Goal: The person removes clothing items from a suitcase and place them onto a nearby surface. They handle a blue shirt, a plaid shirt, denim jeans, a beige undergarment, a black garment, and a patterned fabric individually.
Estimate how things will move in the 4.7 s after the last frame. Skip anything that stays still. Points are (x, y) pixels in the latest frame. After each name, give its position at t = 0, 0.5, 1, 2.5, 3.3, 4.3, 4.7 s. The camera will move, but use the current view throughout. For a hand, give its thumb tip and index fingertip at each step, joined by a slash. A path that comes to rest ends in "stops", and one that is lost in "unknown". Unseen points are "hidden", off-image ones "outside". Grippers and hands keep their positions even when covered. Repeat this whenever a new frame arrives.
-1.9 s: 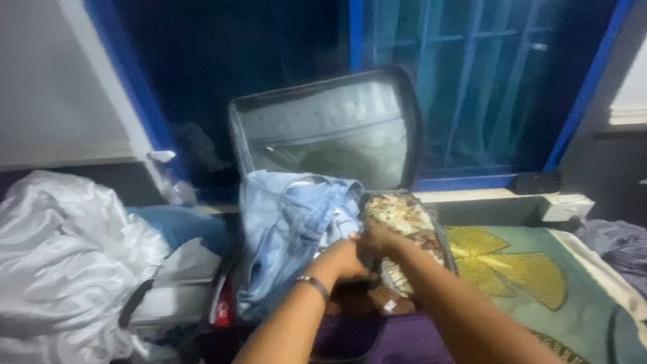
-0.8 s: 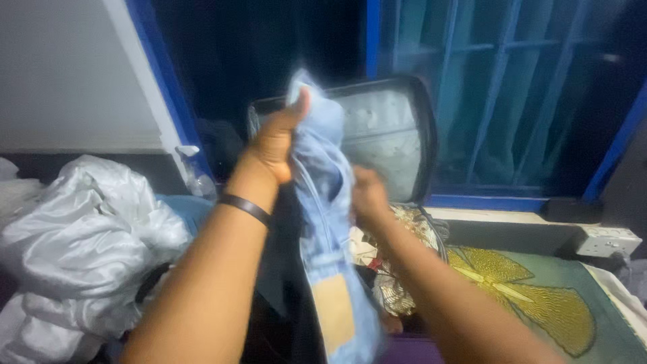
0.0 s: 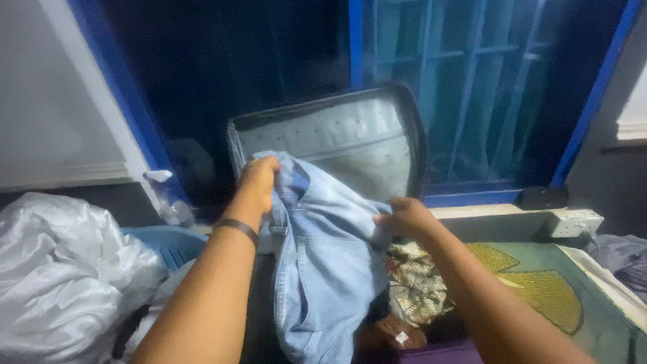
light blue denim jeans: (326, 253) (346, 262) (358, 268) (358, 252) (352, 241) (340, 220) (342, 226)
left hand: (278, 164)/(281, 165) (341, 161)/(336, 166) (372, 186)/(365, 188) (366, 160)/(353, 152) (340, 172)/(338, 178) (307, 193)/(314, 197) (301, 176)/(302, 168)
right hand: (374, 214)/(381, 208) (346, 190)/(348, 191) (354, 206)/(353, 202) (374, 191)/(367, 195) (342, 193)/(342, 195) (372, 175)/(366, 178) (371, 165)/(377, 168)

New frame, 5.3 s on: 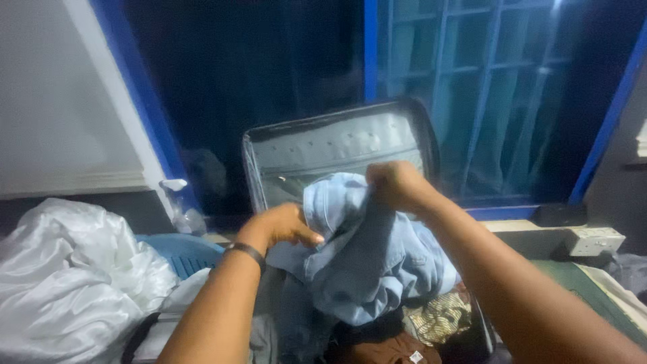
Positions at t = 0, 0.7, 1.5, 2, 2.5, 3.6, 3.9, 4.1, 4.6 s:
light blue denim jeans: (369, 253) (354, 254) (361, 253) (384, 228) (362, 248) (341, 234) (345, 248) (331, 227) (354, 232)
left hand: (317, 234)/(319, 224) (354, 171)/(357, 172) (345, 177)/(341, 176) (336, 225)/(337, 217) (298, 246)/(305, 244) (253, 214)/(260, 218) (290, 262)/(288, 259) (246, 218)/(246, 221) (211, 188)/(211, 188)
right hand: (379, 189)/(377, 187) (359, 256)/(358, 255) (372, 263)/(368, 259) (389, 198)/(376, 193) (405, 159)/(389, 141) (470, 175)/(474, 169) (401, 250)/(410, 262) (443, 214)/(440, 213) (521, 136)/(511, 136)

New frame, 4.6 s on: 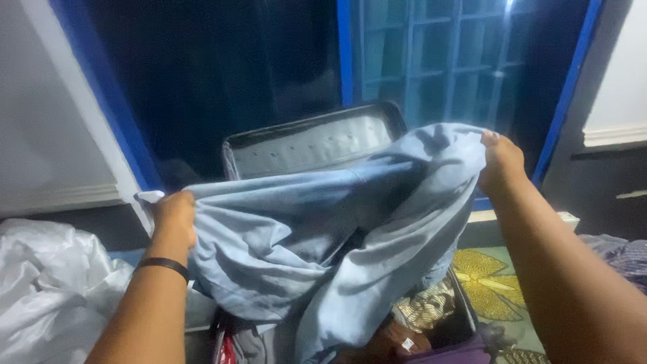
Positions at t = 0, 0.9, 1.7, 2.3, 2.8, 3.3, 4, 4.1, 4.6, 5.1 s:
light blue denim jeans: (339, 233) (334, 257) (311, 274) (299, 284) (316, 274) (419, 236) outside outside outside outside
left hand: (192, 199)/(191, 198) (314, 209)/(317, 205) (268, 243)/(278, 254) (249, 271)/(216, 276) (301, 202)/(308, 213) (481, 170)/(470, 166) outside outside outside outside/(624, 239)
right hand: (484, 133)/(476, 134) (333, 137)/(326, 157) (353, 236)/(354, 252) (304, 257)/(315, 265) (325, 225)/(338, 235) (493, 172)/(494, 162) outside outside outside outside

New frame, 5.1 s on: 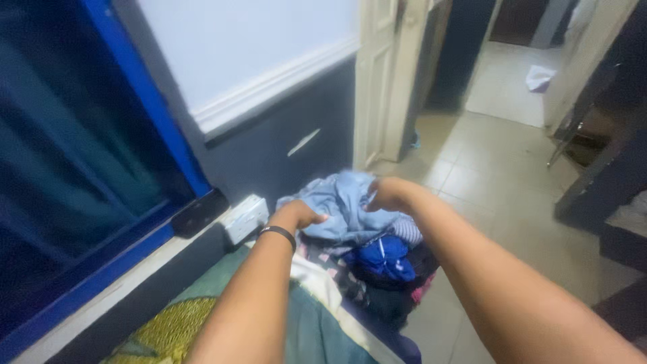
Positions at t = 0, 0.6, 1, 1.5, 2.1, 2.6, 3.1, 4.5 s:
light blue denim jeans: (342, 205) (327, 259) (327, 259) (327, 259) hidden hidden hidden hidden
left hand: (328, 220)/(309, 216) (292, 281)/(273, 260) outside outside outside unknown
right hand: (367, 214)/(369, 199) (346, 290)/(351, 258) outside outside outside unknown

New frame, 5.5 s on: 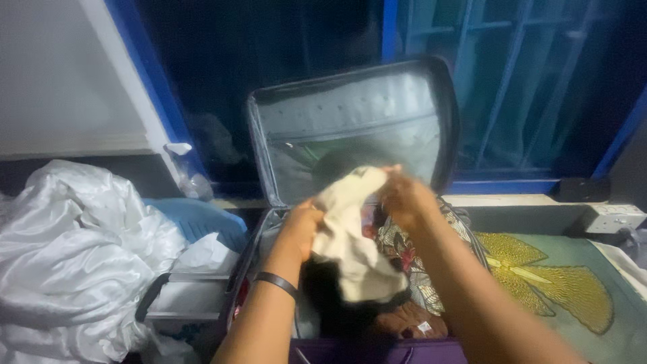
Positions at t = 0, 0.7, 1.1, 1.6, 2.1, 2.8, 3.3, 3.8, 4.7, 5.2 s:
beige undergarment: (352, 235) (340, 223) (351, 249) (334, 220) (355, 235) (373, 246) (357, 242) (365, 214) (353, 224) (352, 212)
left hand: (324, 217)/(330, 196) (303, 184)/(315, 187) (331, 187)/(363, 201) (320, 184)/(337, 195) (354, 199)/(351, 198) (378, 205)/(374, 214) (345, 182)/(340, 195) (342, 238)/(339, 227) (266, 224)/(276, 219) (251, 211)/(272, 200)
right hand: (393, 168)/(378, 173) (392, 165)/(387, 158) (355, 200)/(339, 202) (349, 213)/(334, 191) (362, 196)/(351, 195) (349, 232)/(349, 230) (336, 219)/(329, 223) (389, 174)/(369, 173) (487, 174)/(481, 166) (492, 158)/(488, 146)

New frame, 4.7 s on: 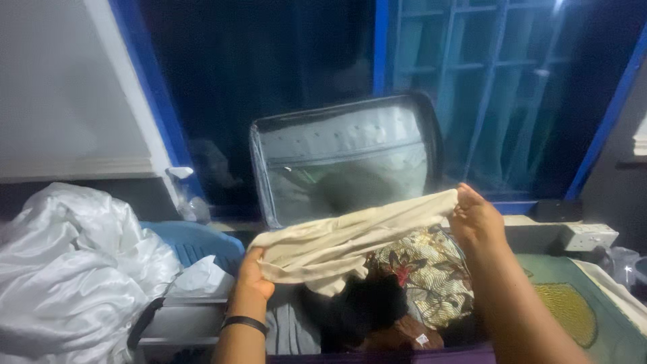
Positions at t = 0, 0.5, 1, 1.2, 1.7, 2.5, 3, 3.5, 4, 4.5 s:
beige undergarment: (346, 241) (346, 228) (347, 250) (338, 264) (358, 254) (349, 247) (380, 242) (353, 243) (360, 236) (381, 218)
left hand: (261, 242)/(271, 238) (250, 229)/(270, 218) (260, 223)/(284, 221) (308, 231)/(316, 221) (317, 238)/(307, 233) (333, 198)/(335, 193) (384, 235)/(400, 229) (281, 203)/(290, 209) (318, 170)/(333, 167) (320, 219)/(322, 210)
right hand: (465, 191)/(460, 184) (469, 177)/(464, 167) (441, 193)/(434, 188) (395, 215)/(401, 206) (380, 197)/(373, 207) (354, 212)/(346, 223) (368, 203)/(361, 206) (378, 220)/(366, 216) (371, 179)/(382, 177) (408, 192)/(401, 167)

